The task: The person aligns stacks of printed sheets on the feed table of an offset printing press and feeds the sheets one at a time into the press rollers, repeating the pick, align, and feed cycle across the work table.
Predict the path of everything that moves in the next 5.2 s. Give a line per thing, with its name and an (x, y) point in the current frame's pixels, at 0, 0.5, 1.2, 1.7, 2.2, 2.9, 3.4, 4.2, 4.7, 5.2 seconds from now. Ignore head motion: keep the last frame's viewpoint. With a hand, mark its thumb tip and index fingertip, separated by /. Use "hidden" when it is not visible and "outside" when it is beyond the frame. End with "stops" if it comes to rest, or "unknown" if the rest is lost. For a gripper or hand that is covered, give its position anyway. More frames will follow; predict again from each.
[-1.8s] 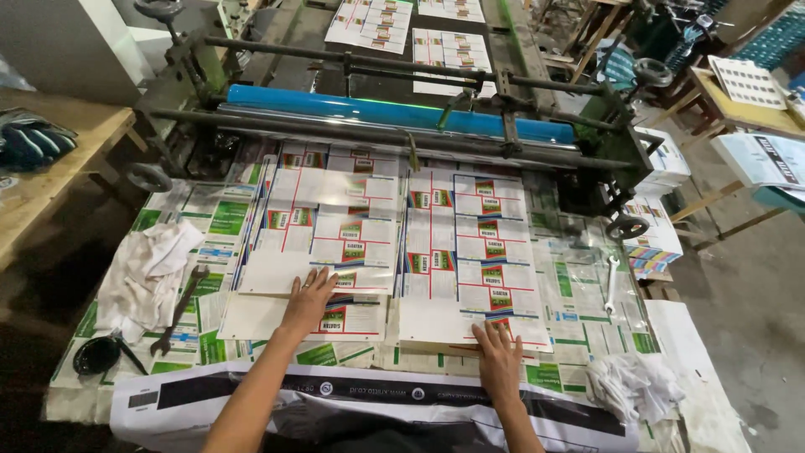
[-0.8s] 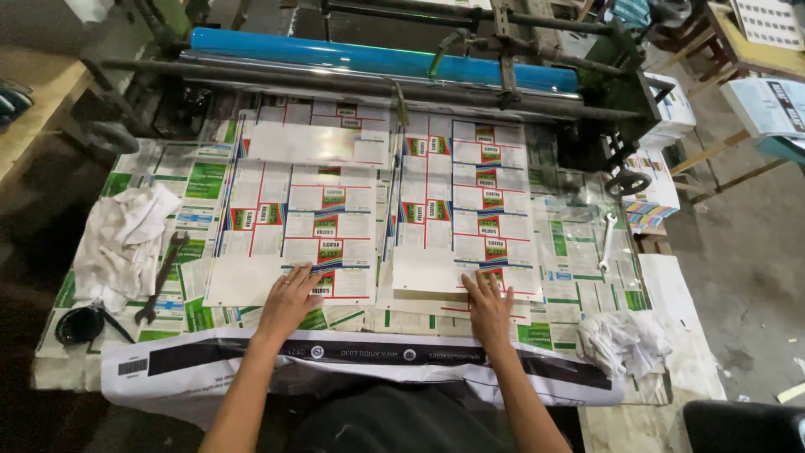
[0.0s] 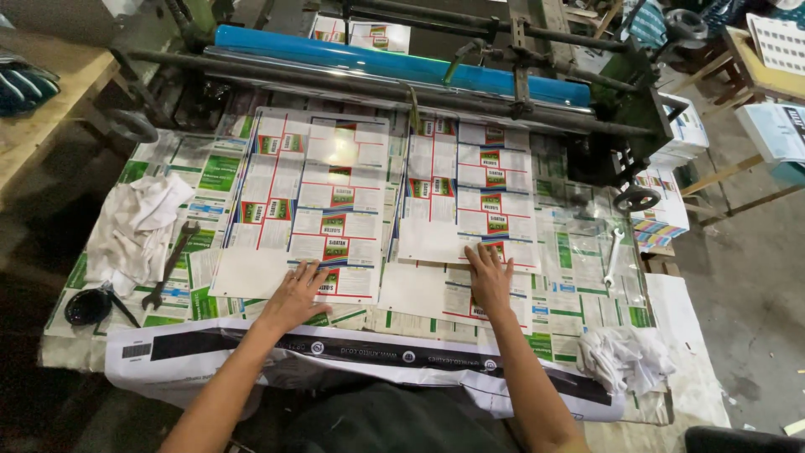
printed label sheet: (468, 186) (461, 156) (461, 156) hidden hidden hidden hidden hidden hidden hidden
printed label sheet: (306, 201) (306, 201) (304, 201) (304, 199) (308, 197) (306, 199) (309, 206) (309, 194) (319, 167) (325, 144)
printed label sheet: (447, 292) (447, 292) (432, 240) (416, 231) (438, 233) (447, 230) (455, 227) (458, 222) (465, 230) (459, 217)
left hand: (331, 309)/(327, 267) (329, 305)/(331, 274) (331, 300)/(336, 270) (329, 291)/(347, 271) (326, 293)/(334, 262) (318, 283)/(307, 253) (325, 300)/(314, 260) (317, 287)/(324, 267) (322, 245)/(328, 231) (341, 267)/(342, 252)
right hand: (471, 267)/(468, 247) (461, 337)/(459, 292) (470, 306)/(463, 286) (471, 285)/(467, 271) (479, 291)/(478, 280) (477, 306)/(475, 295) (480, 306)/(478, 294) (470, 320)/(468, 298) (476, 320)/(472, 299) (483, 310)/(478, 289)

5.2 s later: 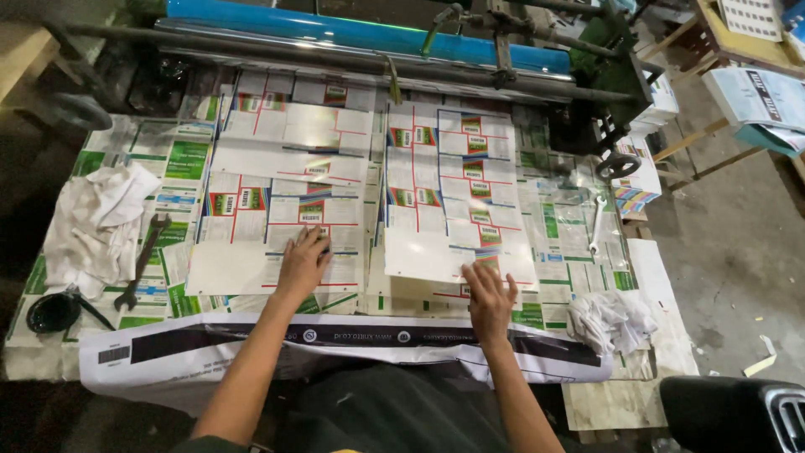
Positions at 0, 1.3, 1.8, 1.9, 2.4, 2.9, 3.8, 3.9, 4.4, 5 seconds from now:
printed label sheet: (455, 191) (450, 143) (450, 143) (450, 143) hidden hidden hidden hidden hidden hidden
printed label sheet: (283, 224) (283, 224) (286, 193) (286, 190) (286, 187) (288, 181) (300, 154) (301, 149) (304, 120) (304, 120)
printed label sheet: (434, 296) (434, 296) (449, 242) (449, 235) (452, 220) (463, 206) (456, 191) (455, 191) (451, 182) (454, 178)
left hand: (327, 254)/(326, 238) (307, 323)/(301, 272) (306, 292)/(294, 246) (305, 285)/(294, 241) (297, 239)/(281, 204) (255, 240)/(271, 212) (312, 250)/(315, 217) (311, 243)/(316, 210) (328, 238)/(319, 207) (313, 293)/(304, 257)
right hand: (474, 284)/(468, 264) (445, 310)/(451, 261) (450, 305)/(452, 263) (453, 293)/(454, 256) (454, 298)/(460, 258) (472, 280)/(474, 255) (476, 289)/(471, 273) (472, 290)/(468, 276) (471, 280)/(467, 264) (466, 268)/(463, 251)

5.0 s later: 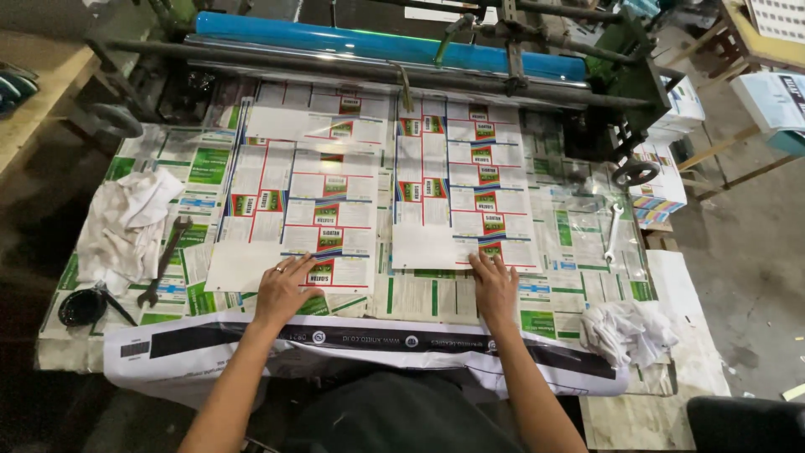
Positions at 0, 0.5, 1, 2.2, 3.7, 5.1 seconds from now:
printed label sheet: (460, 180) (463, 165) (455, 143) hidden hidden hidden
printed label sheet: (299, 205) (299, 205) (286, 196) (260, 188) (305, 118) hidden
printed label sheet: hidden hidden hidden (452, 212) (468, 202) (463, 176)
left hand: (321, 293)/(313, 258) (322, 292)/(304, 248) (316, 286)/(302, 252) (320, 281)/(297, 239) (341, 209)/(325, 176) (342, 288)/(333, 261)
right hand: (475, 271)/(471, 255) (475, 249)/(472, 233) (454, 267)/(458, 245) (511, 278)/(528, 272) (456, 302)/(468, 272) (450, 265)/(463, 235)

